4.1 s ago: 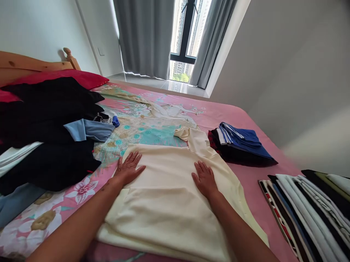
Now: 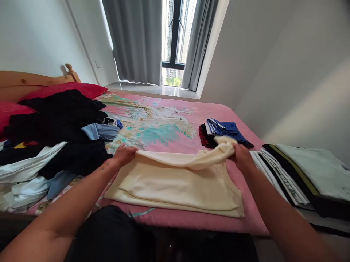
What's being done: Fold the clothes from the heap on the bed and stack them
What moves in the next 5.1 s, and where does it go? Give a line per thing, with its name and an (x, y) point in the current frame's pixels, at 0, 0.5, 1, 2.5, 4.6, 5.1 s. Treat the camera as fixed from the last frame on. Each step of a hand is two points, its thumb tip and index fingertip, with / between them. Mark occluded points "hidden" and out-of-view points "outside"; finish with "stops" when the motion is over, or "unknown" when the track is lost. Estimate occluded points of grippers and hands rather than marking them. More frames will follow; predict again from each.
left hand: (134, 153)/(138, 153) (134, 167)/(139, 163) (132, 169)/(138, 164) (208, 230)/(210, 226) unknown
right hand: (234, 144)/(230, 144) (236, 193)/(234, 190) (246, 202)/(241, 199) outside unknown

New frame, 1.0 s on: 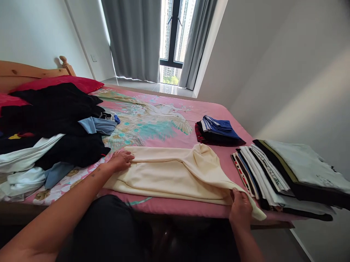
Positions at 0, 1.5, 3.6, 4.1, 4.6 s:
cream sweatshirt with blue print: (175, 172) (172, 173) hidden (167, 173) (168, 172)
left hand: (129, 162)/(135, 157) (200, 213)/(202, 211) unknown
right hand: (235, 188)/(230, 187) (235, 254)/(232, 249) unknown

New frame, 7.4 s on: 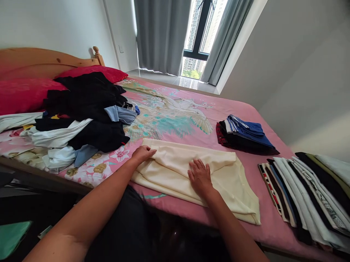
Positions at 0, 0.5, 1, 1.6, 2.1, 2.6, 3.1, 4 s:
cream sweatshirt with blue print: (190, 173) (190, 171) (186, 171) (187, 171) (183, 171) (190, 175) (194, 176) (191, 174)
left hand: (154, 151)/(151, 152) (153, 143)/(154, 138) (150, 144)/(149, 142) (161, 146)/(165, 142) (162, 154)/(160, 146) (143, 144)/(141, 139) (143, 156)/(142, 157) (131, 150)/(132, 147)
right hand: (190, 170)/(189, 164) (193, 162)/(190, 157) (224, 152)/(221, 157) (194, 150)/(192, 147) (220, 158)/(224, 153) (184, 162)/(187, 154) (161, 162)/(160, 154) (160, 159)/(160, 151)

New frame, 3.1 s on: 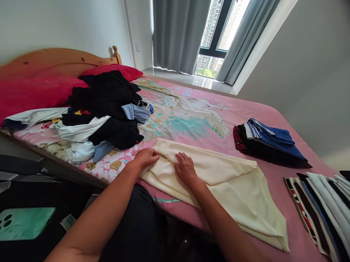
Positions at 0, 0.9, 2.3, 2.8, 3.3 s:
cream sweatshirt with blue print: (211, 183) (210, 182) (217, 183) (216, 184) (221, 185)
left hand: (158, 156)/(156, 157) (146, 148)/(147, 146) (160, 139)/(168, 142) (158, 142)/(167, 146) (182, 147)/(183, 144)
right hand: (176, 164)/(175, 155) (176, 162)/(175, 153) (174, 152)/(169, 148) (170, 152)/(169, 145) (192, 213)/(186, 208)

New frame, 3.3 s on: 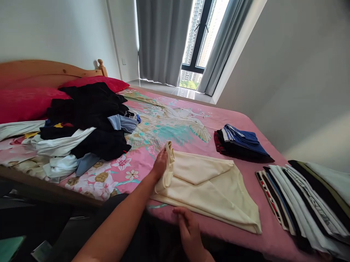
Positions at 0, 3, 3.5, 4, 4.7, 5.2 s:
cream sweatshirt with blue print: (205, 185) (237, 186) (235, 185) (239, 186) (236, 185) (225, 186)
left hand: (169, 154)/(171, 151) (246, 191)/(243, 177) (246, 192)/(242, 178) (254, 198)/(244, 180) (245, 211)/(239, 190) (244, 211)/(237, 189)

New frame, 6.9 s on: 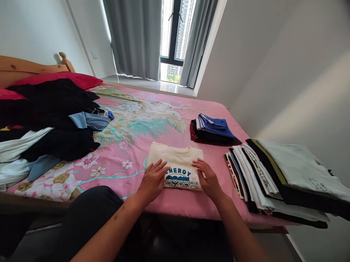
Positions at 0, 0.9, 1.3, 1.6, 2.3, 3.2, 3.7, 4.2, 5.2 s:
cream sweatshirt with blue print: (175, 165) (176, 167) (176, 167) (176, 170) (176, 170) (175, 169) (174, 169) (174, 170) (177, 173)
left hand: (162, 175)/(171, 168) (151, 171)/(150, 174) (152, 174)/(150, 180) (150, 179)/(150, 179) (148, 181)/(146, 183) (173, 168)/(170, 156) (170, 163)/(167, 152) (159, 163)/(157, 162) (165, 165)/(162, 161)
right hand: (198, 171)/(191, 166) (205, 178)/(204, 179) (204, 179)/(203, 185) (204, 182)/(202, 188) (205, 183)/(205, 188) (182, 164)/(186, 155) (184, 163)/(191, 153) (198, 169)/(199, 172) (204, 169)/(202, 163)

